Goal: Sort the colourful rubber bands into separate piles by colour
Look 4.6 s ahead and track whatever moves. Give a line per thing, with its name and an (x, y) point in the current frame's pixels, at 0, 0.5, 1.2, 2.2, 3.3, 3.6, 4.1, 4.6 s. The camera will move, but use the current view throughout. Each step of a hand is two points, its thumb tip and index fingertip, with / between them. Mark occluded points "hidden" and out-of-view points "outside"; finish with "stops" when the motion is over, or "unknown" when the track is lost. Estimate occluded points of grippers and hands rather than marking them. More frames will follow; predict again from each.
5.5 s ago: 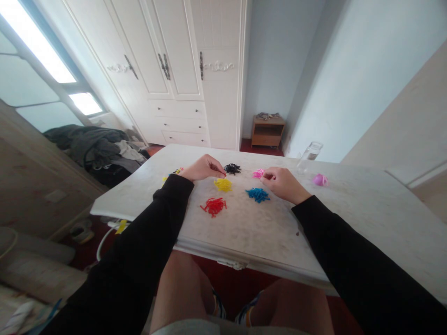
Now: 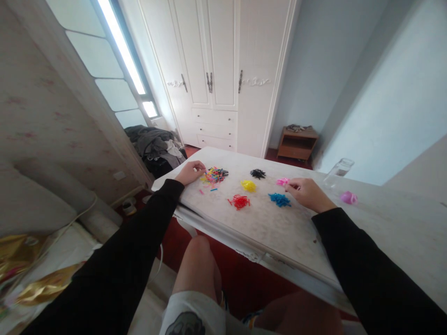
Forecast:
pink rubber band: hidden hidden (202, 170) (263, 176) (289, 180) hidden hidden hidden
left hand: (206, 171)/(204, 171) (205, 174)/(205, 174) (203, 169)/(201, 168) (265, 176)/(262, 173) (266, 181)/(263, 177) stops
right hand: (285, 186)/(290, 195) (285, 187)/(292, 196) (284, 186)/(291, 195) (275, 188)/(271, 182) (291, 181)/(289, 182) (293, 179)/(290, 182) (269, 193)/(262, 185) (271, 191)/(263, 187)

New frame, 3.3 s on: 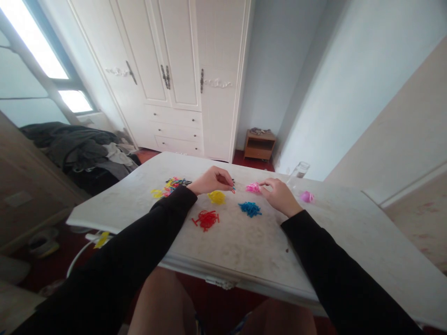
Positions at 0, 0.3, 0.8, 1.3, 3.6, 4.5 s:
left hand: (235, 191)/(232, 187) (235, 191)/(232, 187) (237, 193)/(234, 189) (237, 194)/(234, 190) (225, 177)/(218, 182) (164, 193)/(161, 195)
right hand: (260, 186)/(258, 187) (262, 185)/(259, 188) (240, 205)/(231, 197) (241, 203)/(233, 198) (254, 189)/(257, 201) (254, 191)/(256, 199)

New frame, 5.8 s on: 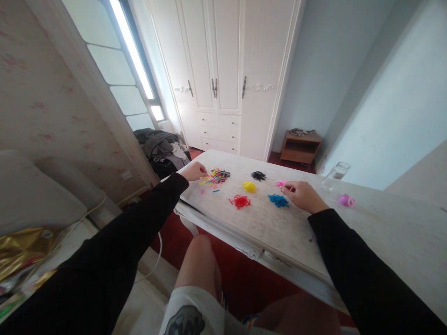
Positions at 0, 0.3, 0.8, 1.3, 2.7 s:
left hand: (208, 176)/(205, 177) (208, 177)/(206, 178) (206, 173)/(204, 175) (205, 174)/(204, 175) (204, 191)/(202, 191)

